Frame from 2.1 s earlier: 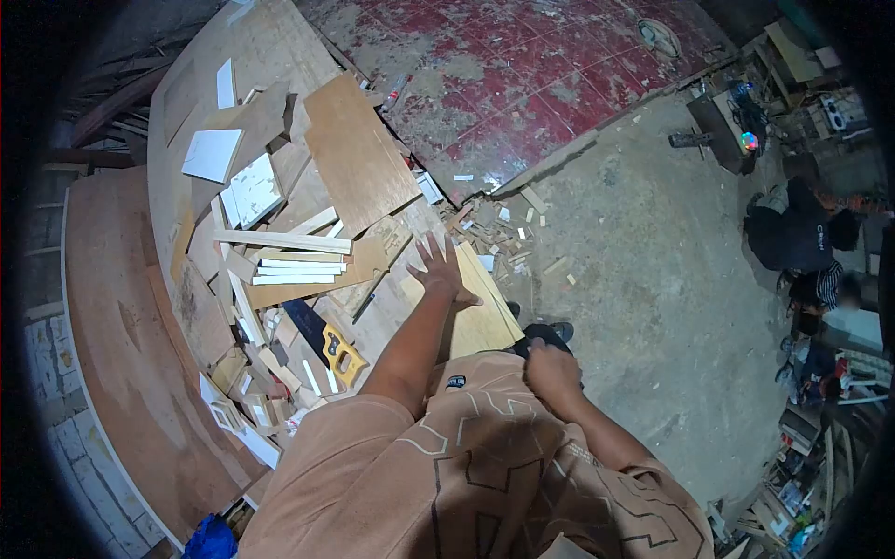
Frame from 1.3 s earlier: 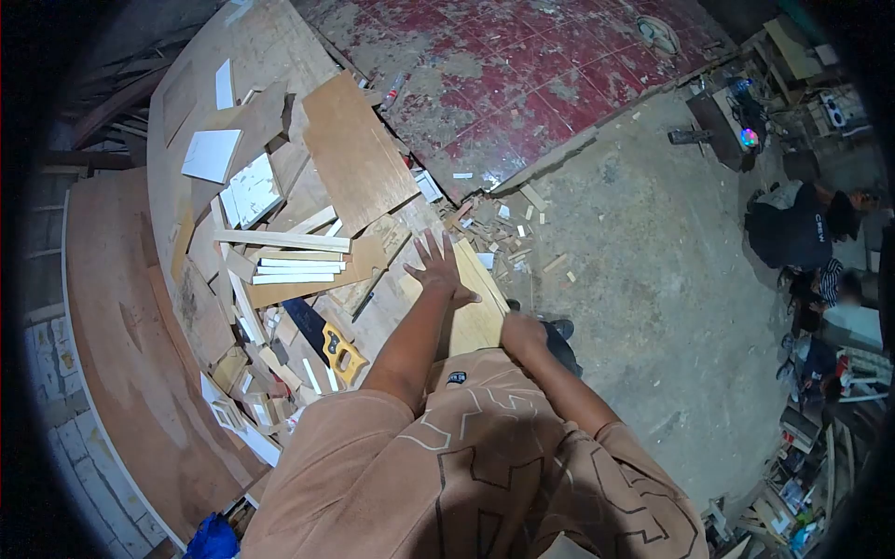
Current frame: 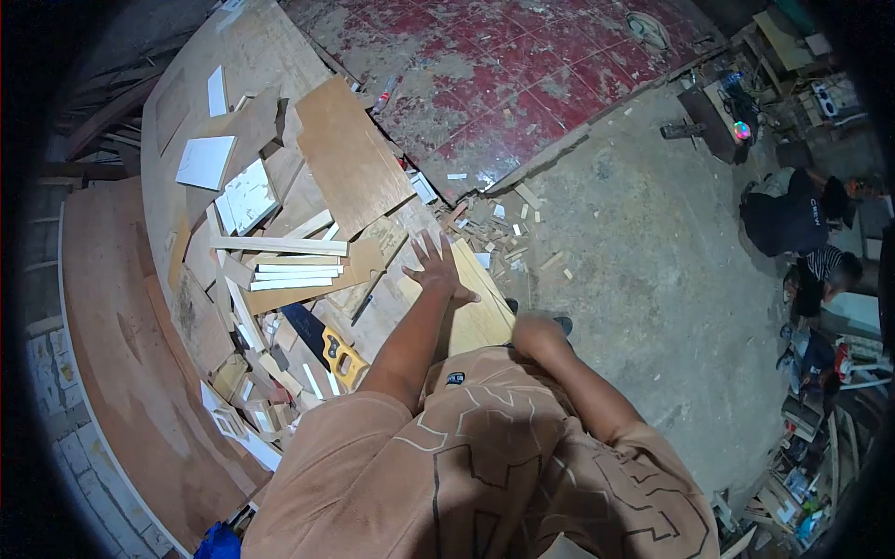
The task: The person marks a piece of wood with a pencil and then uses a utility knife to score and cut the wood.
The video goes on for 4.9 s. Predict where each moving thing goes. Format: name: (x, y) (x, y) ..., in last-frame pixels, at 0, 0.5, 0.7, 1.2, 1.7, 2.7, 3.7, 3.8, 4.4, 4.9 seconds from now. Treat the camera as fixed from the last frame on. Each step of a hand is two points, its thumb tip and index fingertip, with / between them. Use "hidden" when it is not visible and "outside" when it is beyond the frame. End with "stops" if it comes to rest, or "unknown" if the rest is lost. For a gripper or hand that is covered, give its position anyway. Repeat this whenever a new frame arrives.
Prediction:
utility knife: (510, 330) (513, 336) hidden hidden hidden hidden (517, 335) (499, 315) (506, 329) (506, 323)
right hand: (521, 337)/(524, 336) (525, 342)/(526, 338) (503, 323)/(505, 317) (505, 328)/(506, 321) (499, 322)/(502, 316) (505, 336)/(508, 333) (527, 344)/(525, 344) (509, 340)/(509, 340) (513, 343)/(515, 345) (511, 334)/(513, 335)

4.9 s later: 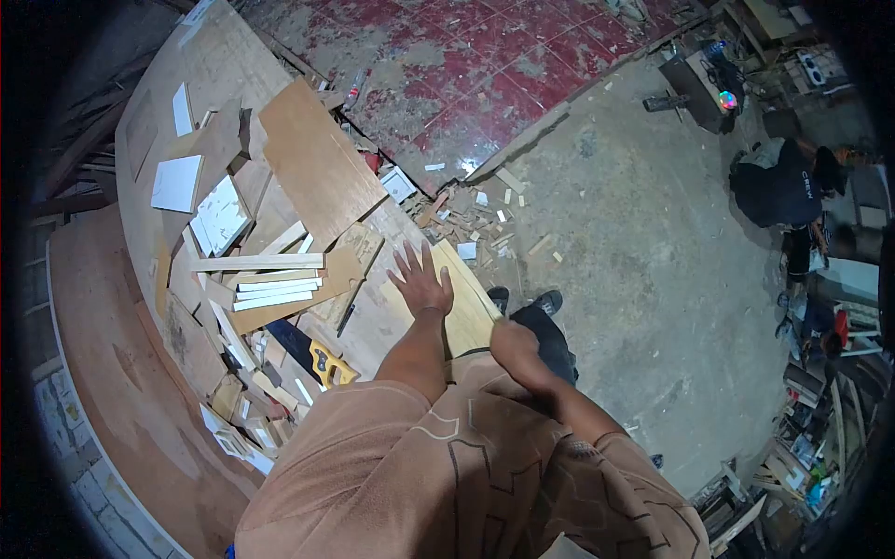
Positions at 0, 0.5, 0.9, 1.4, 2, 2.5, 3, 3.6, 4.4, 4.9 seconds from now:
utility knife: (494, 321) (497, 326) (500, 331) (504, 339) hidden hidden (487, 311) (485, 309) (504, 341) (514, 338)
right hand: (500, 333)/(502, 333) (500, 342)/(503, 344) (492, 321)/(493, 324) (512, 352)/(515, 352) (492, 329)/(493, 333) (491, 327)/(492, 329) (489, 325)/(491, 328) (490, 324)/(492, 328) (505, 354)/(509, 355) (511, 354)/(515, 354)

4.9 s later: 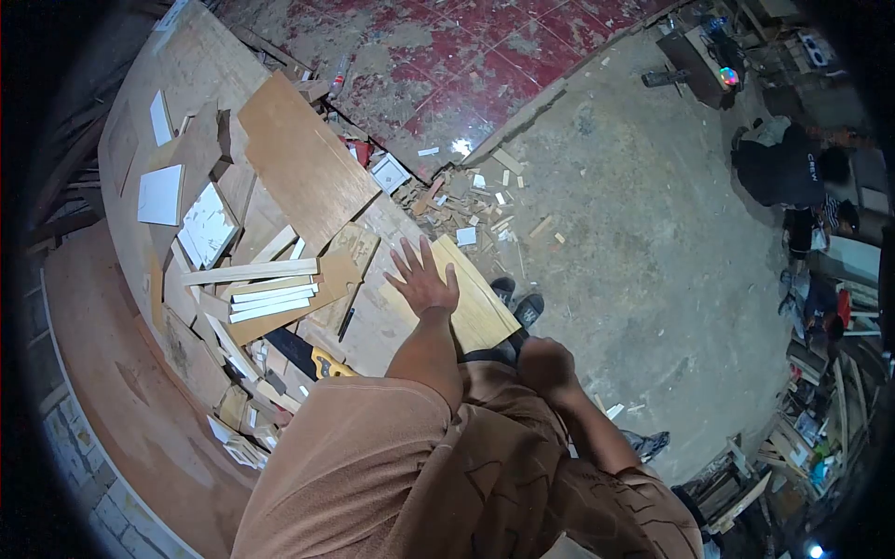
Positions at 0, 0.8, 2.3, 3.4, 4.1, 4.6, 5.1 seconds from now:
utility knife: (523, 337) (500, 318) (501, 321) (516, 346) (503, 331) (510, 352) (513, 336)
right hand: (520, 354)/(524, 353) (503, 331)/(506, 334) (509, 336)/(510, 339) (519, 363)/(523, 364) (511, 350)/(515, 348) (523, 365)/(527, 367) (518, 349)/(520, 348)

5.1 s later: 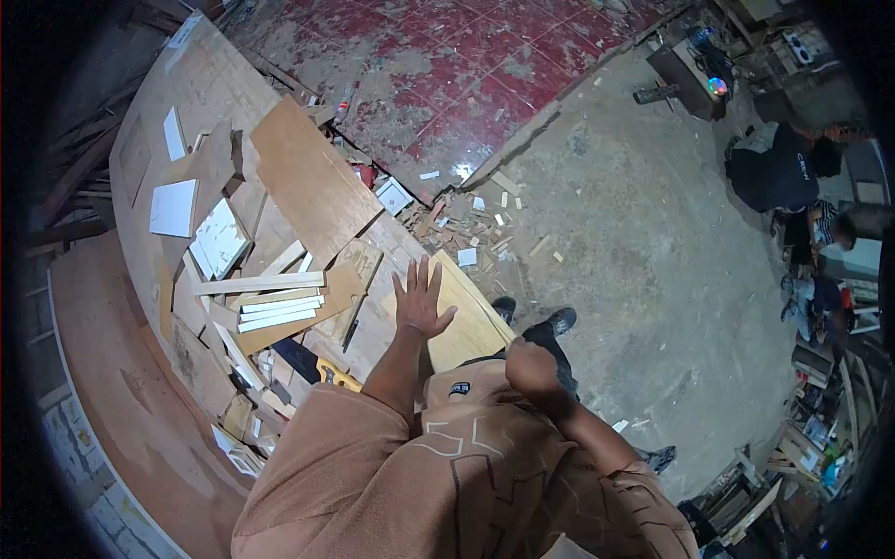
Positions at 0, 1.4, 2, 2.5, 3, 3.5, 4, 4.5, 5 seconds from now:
utility knife: (509, 344) (492, 326) (492, 324) (491, 323) (488, 319) (495, 331) (501, 336) (494, 327) (491, 323)
right hand: (514, 355)/(516, 355) (498, 335)/(500, 338) (499, 336)/(501, 334) (495, 332)/(502, 328) (495, 328)/(498, 329) (500, 341)/(504, 341) (508, 347)/(510, 346) (501, 336)/(504, 338) (496, 332)/(500, 331)

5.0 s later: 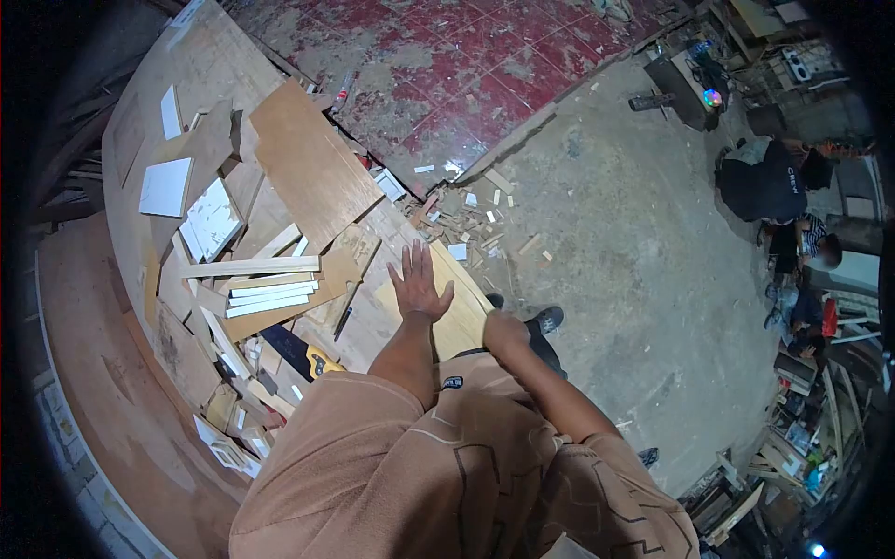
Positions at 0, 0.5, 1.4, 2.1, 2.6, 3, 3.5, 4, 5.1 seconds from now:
utility knife: (487, 314) (488, 315) (488, 316) (516, 347) (512, 344) (492, 320) (499, 328) (503, 332) (511, 347)
right hand: (491, 324)/(495, 323) (492, 322)/(493, 324) (495, 328)/(497, 328) (528, 359)/(530, 356) (523, 359)/(523, 357) (498, 328)/(499, 327) (505, 336)/(505, 336) (511, 340)/(512, 341) (520, 350)/(523, 350)

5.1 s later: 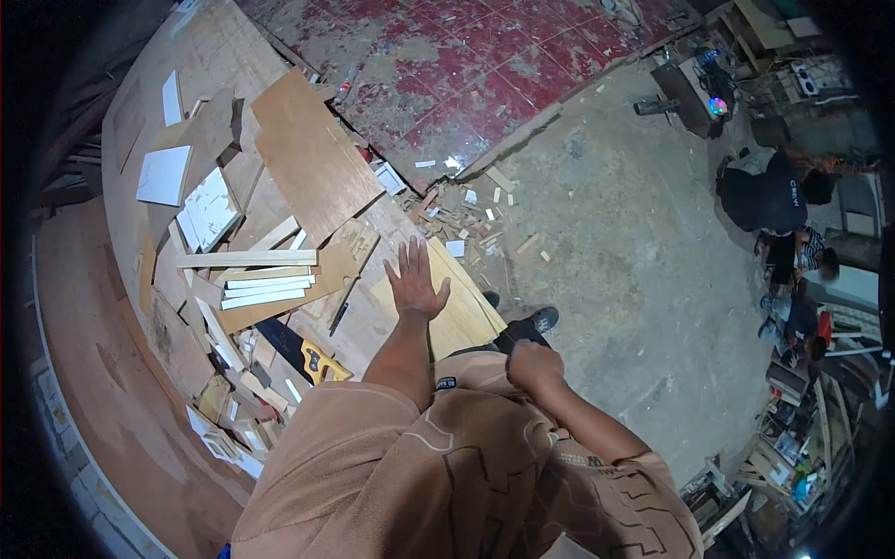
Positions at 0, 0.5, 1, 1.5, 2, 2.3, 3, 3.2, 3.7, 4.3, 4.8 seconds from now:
utility knife: (508, 349) (503, 345) (518, 363) (520, 355) (504, 353) (483, 308) (510, 349) (487, 314) (484, 310) (487, 314) (489, 319)
right hand: (516, 353)/(519, 352) (513, 348)/(517, 348) (529, 365)/(530, 366) (527, 364)/(530, 365) (513, 352)/(515, 355) (488, 320)/(492, 319) (515, 357)/(519, 355) (493, 321)/(494, 326) (489, 320)/(490, 320) (493, 324)/(495, 326) (494, 327)/(495, 328)

